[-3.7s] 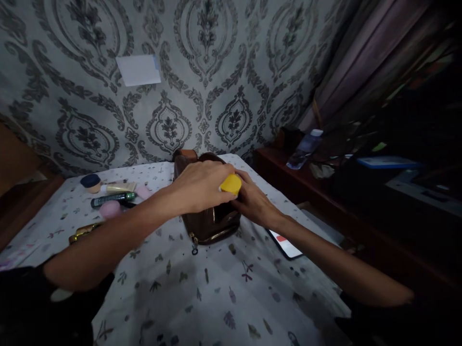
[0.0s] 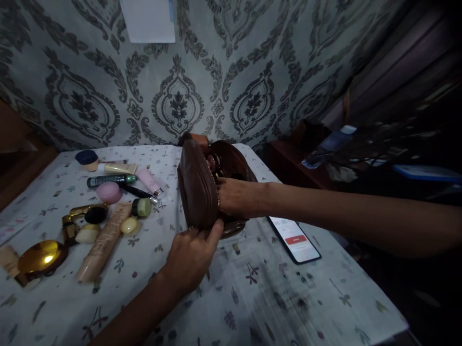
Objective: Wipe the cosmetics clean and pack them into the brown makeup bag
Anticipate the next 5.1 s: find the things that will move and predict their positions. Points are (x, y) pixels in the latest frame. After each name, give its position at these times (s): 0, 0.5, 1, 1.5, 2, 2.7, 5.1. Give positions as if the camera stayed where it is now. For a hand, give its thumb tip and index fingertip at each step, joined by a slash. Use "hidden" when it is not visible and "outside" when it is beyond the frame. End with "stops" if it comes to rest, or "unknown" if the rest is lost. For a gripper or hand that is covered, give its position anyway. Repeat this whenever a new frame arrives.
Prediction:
left hand: (208, 233)/(218, 221) (216, 238)/(218, 222) (220, 234)/(218, 239) (210, 242)/(218, 242) (210, 240)/(219, 222) (225, 236)/(218, 240) (169, 301)/(176, 282)
right hand: (218, 209)/(216, 212) (230, 204)/(224, 202) (236, 203)/(233, 203) (238, 207)/(235, 203) (236, 209)/(237, 208) (224, 207)/(226, 211) (230, 179)/(236, 183)

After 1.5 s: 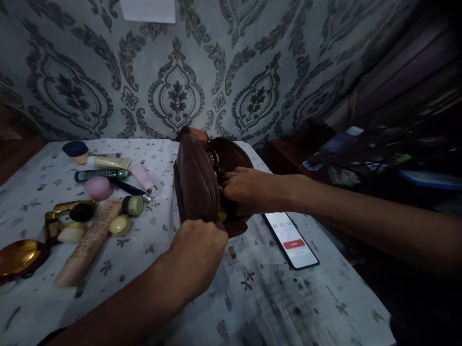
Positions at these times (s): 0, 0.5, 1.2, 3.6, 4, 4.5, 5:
dark red jar with gold lid: (19, 260) (19, 260) (19, 260) (19, 260) (19, 260) (58, 269) (97, 277)
left hand: (204, 246)/(213, 246) (204, 243)/(215, 224) (221, 241)/(212, 244) (158, 308)/(165, 288) (131, 281)/(125, 287) (38, 247)/(40, 238) (64, 274)/(70, 270)
right hand: (236, 210)/(232, 204) (234, 212)/(234, 210) (221, 208)/(223, 213) (228, 179)/(235, 184) (134, 246)/(136, 246) (93, 283)/(85, 289) (79, 317)/(72, 267)

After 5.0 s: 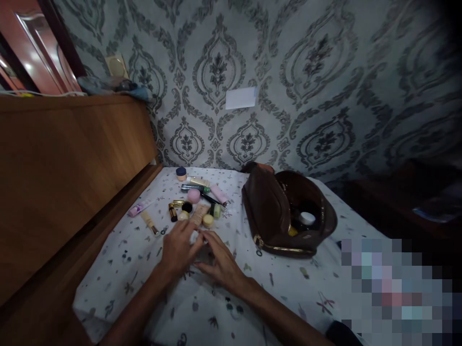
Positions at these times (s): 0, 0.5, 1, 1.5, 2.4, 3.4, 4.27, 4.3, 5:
dark red jar with gold lid: (200, 247) (224, 263) (215, 255) (220, 253) (216, 265) (225, 262) (214, 261) (214, 262) (215, 266)
white wipe: (196, 236) (220, 257) (207, 245) (211, 249) (215, 261) (218, 253) (210, 254) (211, 254) (207, 263)
left hand: (197, 232)/(197, 232) (216, 242)/(217, 251) (206, 233)/(207, 234) (204, 235)/(214, 231) (210, 246)/(215, 248) (218, 255)/(213, 252) (209, 253)/(214, 254) (209, 256)/(214, 254) (216, 250)/(210, 259)
right hand: (197, 263)/(197, 231) (211, 272)/(212, 235) (210, 274)/(212, 237) (217, 264)/(215, 242) (206, 283)/(210, 256) (212, 273)/(214, 253) (216, 274)/(213, 247) (216, 274)/(212, 249) (221, 283)/(214, 244)

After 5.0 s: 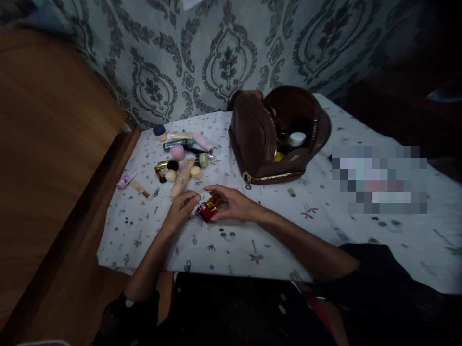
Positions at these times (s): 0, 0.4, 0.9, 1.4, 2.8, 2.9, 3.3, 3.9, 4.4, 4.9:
dark red jar with gold lid: (208, 209) (209, 209) (215, 209) (209, 219) (205, 206) (205, 205) (207, 200) (205, 203) (214, 194) (206, 208)
white wipe: (196, 209) (202, 201) (212, 219) (203, 211) (192, 214) (191, 214) (200, 221) (192, 219) (213, 205) (191, 207)
left hand: (202, 196)/(199, 205) (200, 198)/(203, 197) (206, 217)/(213, 214) (200, 208)/(204, 208) (192, 198)/(190, 199) (193, 198)/(190, 200) (206, 207)/(204, 208) (192, 201)/(191, 205) (203, 210)/(209, 206) (194, 198)/(190, 200)
right hand: (211, 221)/(202, 191) (212, 223)/(201, 192) (212, 221)/(204, 206) (212, 231)/(196, 190) (206, 223)/(203, 200) (205, 221)/(204, 198) (206, 211)/(204, 190) (206, 216)/(204, 188) (210, 207)/(209, 188) (208, 227)/(208, 203)

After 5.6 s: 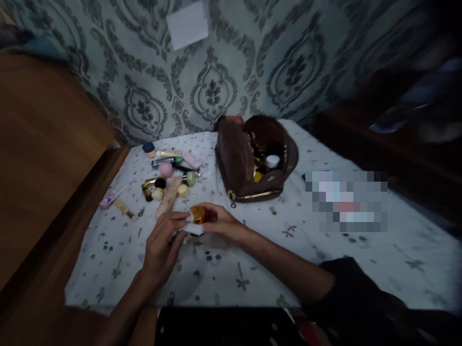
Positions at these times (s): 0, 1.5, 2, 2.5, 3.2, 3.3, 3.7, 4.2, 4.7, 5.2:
dark red jar with gold lid: (200, 215) (263, 175) stops
brown makeup bag: (255, 160) (261, 153) (261, 152) (261, 152) (259, 154) stops
left hand: (185, 229)/(190, 227) (236, 195)/(265, 185) (239, 191)/(265, 183) (237, 188)/(265, 181) (234, 188)/(262, 182) stops
right hand: (197, 229)/(192, 211) (256, 162)/(251, 157) unknown

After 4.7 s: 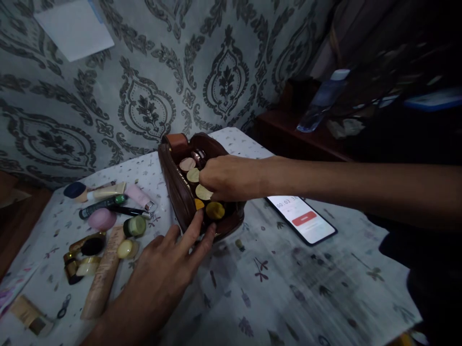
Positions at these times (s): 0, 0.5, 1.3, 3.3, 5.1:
left hand: (179, 247)/(211, 227) (178, 248)/(212, 228) (174, 252)/(212, 229) (175, 283)/(205, 266) (167, 292)/(190, 272)
right hand: (212, 198)/(210, 190) (212, 213)/(210, 207) (202, 195)/(202, 193) (197, 211)/(186, 211) unknown

